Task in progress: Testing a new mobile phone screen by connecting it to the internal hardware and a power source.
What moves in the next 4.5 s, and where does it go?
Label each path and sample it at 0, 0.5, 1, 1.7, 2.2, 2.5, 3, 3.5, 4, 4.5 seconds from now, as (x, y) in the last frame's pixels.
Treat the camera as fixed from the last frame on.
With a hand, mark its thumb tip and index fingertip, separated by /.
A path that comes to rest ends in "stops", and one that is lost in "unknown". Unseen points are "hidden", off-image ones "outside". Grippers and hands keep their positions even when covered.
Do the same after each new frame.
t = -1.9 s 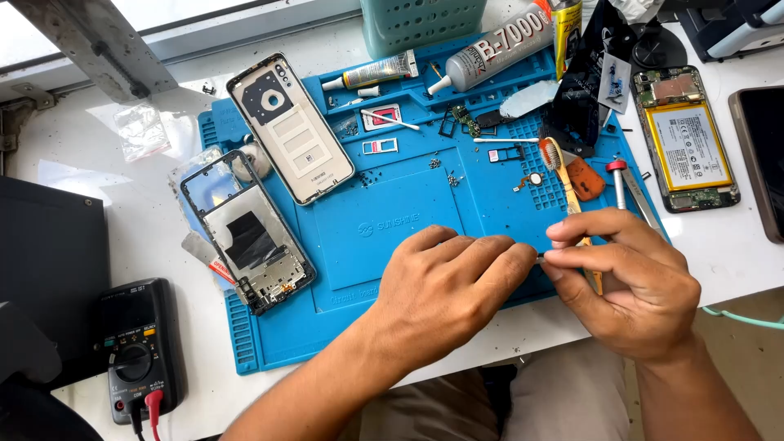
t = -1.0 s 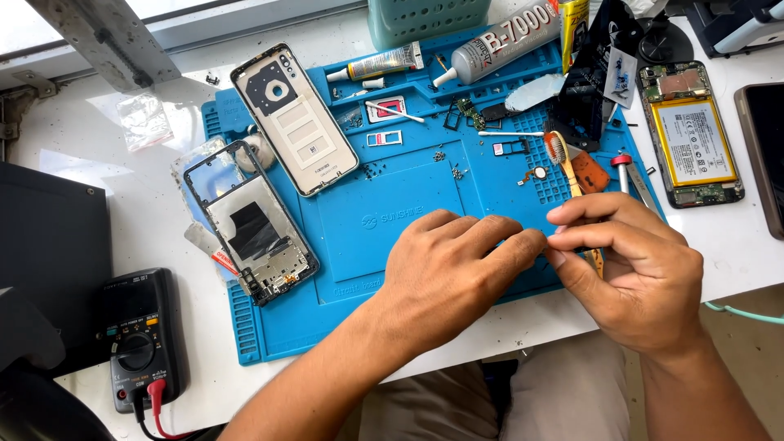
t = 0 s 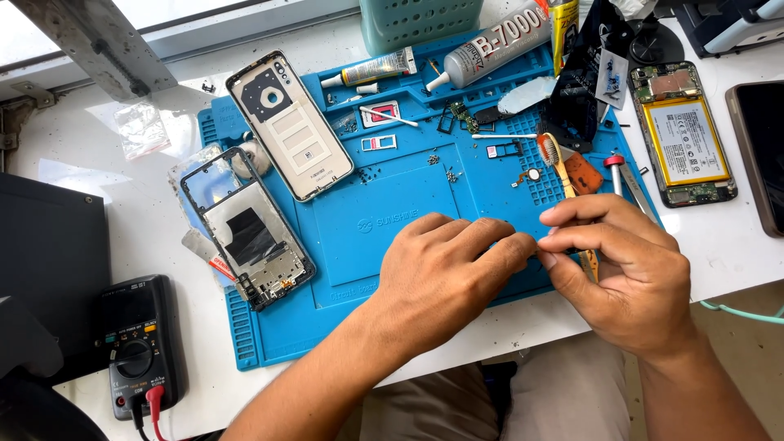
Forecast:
left hand: (505, 239)/(521, 250) (504, 239)/(521, 250) (515, 245)/(523, 246) (503, 239)/(520, 248) (497, 238)/(521, 248) (507, 239)/(520, 244) (525, 248)/(521, 246) (511, 237)/(517, 255) stops

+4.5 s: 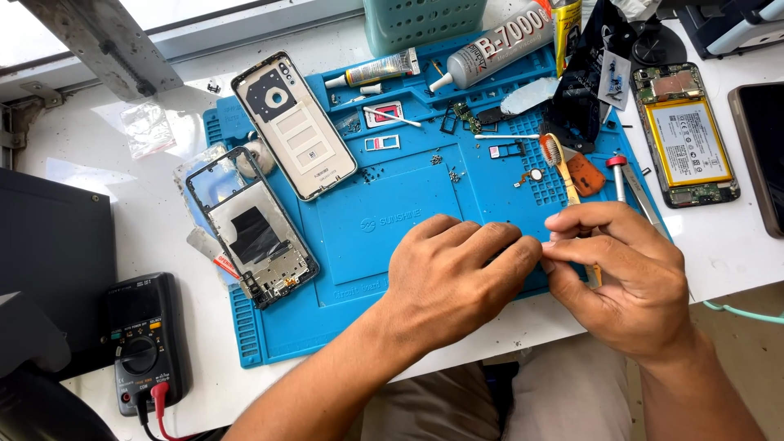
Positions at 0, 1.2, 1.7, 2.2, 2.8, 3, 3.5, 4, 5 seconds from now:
right hand: (549, 256)/(547, 249) (555, 258)/(546, 249) (554, 260)/(546, 248) (559, 268)/(546, 250) (553, 280)/(549, 242) (555, 279)/(552, 242) (570, 259)/(550, 244) (563, 250)/(548, 238) (546, 257)/(531, 241)

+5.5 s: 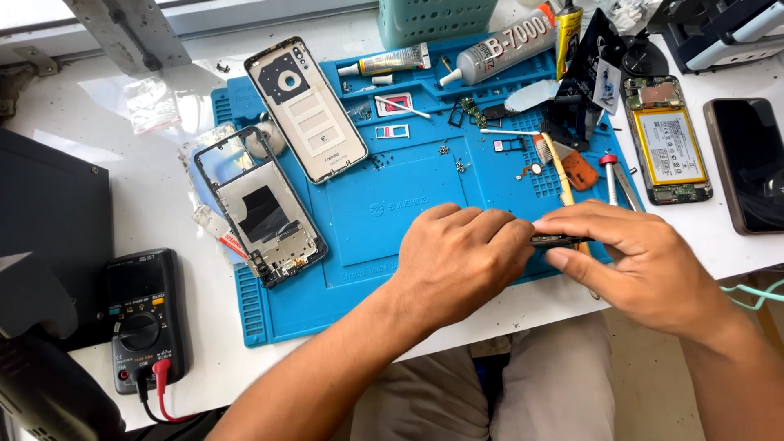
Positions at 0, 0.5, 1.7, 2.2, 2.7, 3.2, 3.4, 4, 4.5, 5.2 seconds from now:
black phone with new screen and gold OG logo film: (537, 240) (539, 248) (540, 247) (541, 248) (541, 246) (542, 247) (540, 247) (506, 252) (510, 234) (522, 244)
left hand: (517, 226)/(509, 243) (521, 233)/(508, 258) (507, 234)/(505, 265) (496, 238)/(503, 266) (497, 235)/(503, 268) (509, 234)/(504, 266) (514, 233)/(502, 262) (517, 212)/(521, 226) (521, 227)/(514, 238) (533, 244)/(534, 244)
right hand: (554, 259)/(536, 226) (552, 251)/(536, 239) (548, 253)/(537, 243) (549, 253)/(538, 245) (547, 250)/(542, 247) (561, 256)/(539, 242) (554, 262)/(539, 236) (575, 233)/(548, 234) (609, 271)/(647, 121) (554, 258)/(592, 138)

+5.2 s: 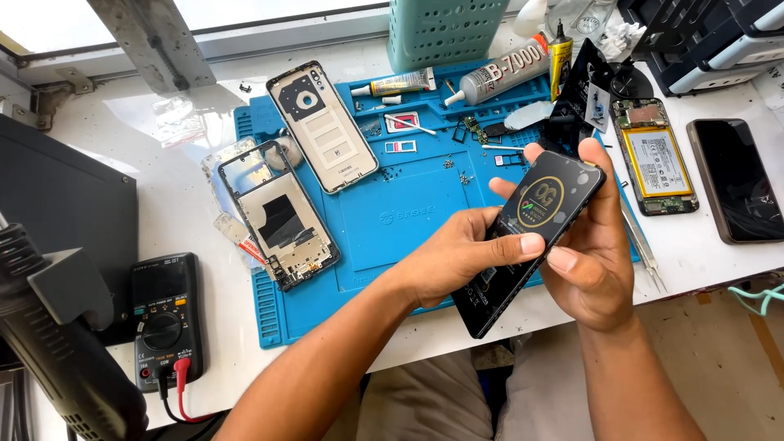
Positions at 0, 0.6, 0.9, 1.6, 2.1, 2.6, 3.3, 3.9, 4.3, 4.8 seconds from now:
black phone with new screen and gold OG logo film: (527, 243) (525, 242) (527, 242) (525, 241) (527, 241) (523, 241) (518, 240) (511, 223) (498, 184) (495, 228)
left hand: (537, 241)/(538, 244) (537, 241)/(534, 245) (536, 241)/(541, 245) (537, 238)/(536, 246) (538, 239)/(536, 247) (539, 239)/(533, 247) (529, 226)/(512, 249) (521, 214)/(519, 222) (489, 194)/(489, 182) (502, 201)/(513, 215)
right hand: (557, 254)/(587, 147) (555, 250)/(579, 147) (557, 252)/(582, 147) (556, 250)/(577, 147) (562, 249)/(580, 144) (561, 241)/(567, 156) (559, 234)/(562, 146) (560, 218)/(548, 133) (512, 233)/(505, 205) (547, 236)/(533, 206)

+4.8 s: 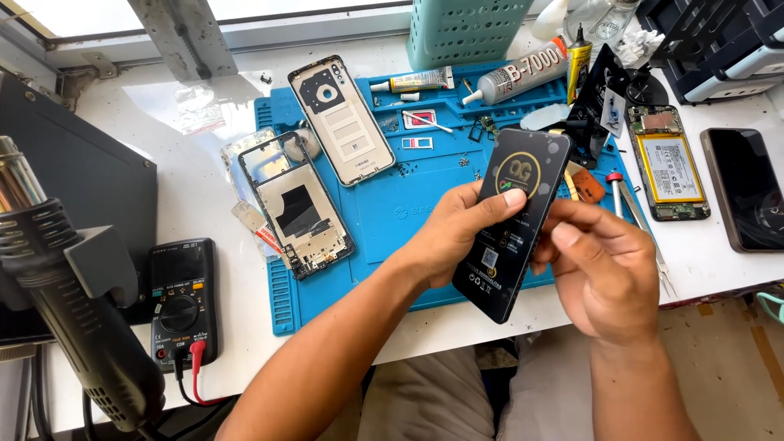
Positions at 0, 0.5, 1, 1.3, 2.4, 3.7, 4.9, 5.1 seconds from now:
black phone with new screen and gold OG logo film: (512, 224) (517, 229) (517, 228) (519, 228) (524, 212) (519, 226) stops
left hand: (522, 197)/(530, 212) (526, 204)/(531, 209) (529, 205)/(531, 204) (530, 207)/(532, 205) (512, 189)/(522, 189) (532, 214)/(533, 203) (537, 219)/(536, 211) (536, 218)/(535, 212)
right hand: (563, 234)/(549, 205) (562, 233)/(549, 223) (564, 231)/(555, 229) (565, 232)/(556, 231) (568, 216)/(562, 198) (562, 231)/(551, 221) (568, 239)/(552, 228) (568, 237)/(555, 228)

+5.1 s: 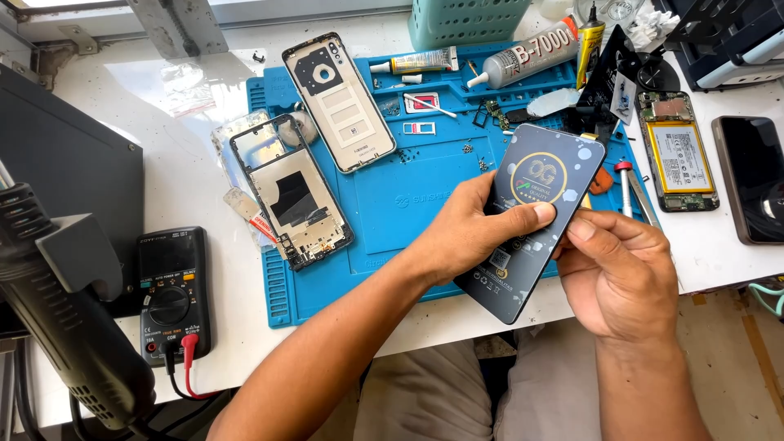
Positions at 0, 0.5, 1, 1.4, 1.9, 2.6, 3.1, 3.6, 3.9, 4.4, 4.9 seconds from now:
black phone with new screen and gold OG logo film: (529, 222) (535, 203) (532, 200) (528, 218) (531, 231) (533, 219) (535, 221) (526, 219) stops
left hand: (548, 208)/(545, 202) (546, 197)/(539, 179) (526, 180)/(530, 181) (528, 186)/(537, 194) (535, 194)/(547, 212) (534, 189)/(542, 196) (536, 191)/(544, 199) (526, 184)/(541, 189) stops
right hand: (579, 229)/(565, 219) (580, 211)/(565, 190) (575, 207)/(564, 191) (581, 225)/(566, 204) (584, 225)/(564, 228) (591, 208)/(576, 213) (590, 213)/(587, 226) (592, 243)/(598, 237) (620, 252)/(596, 245) (573, 225)/(569, 209) (575, 222)/(567, 218)

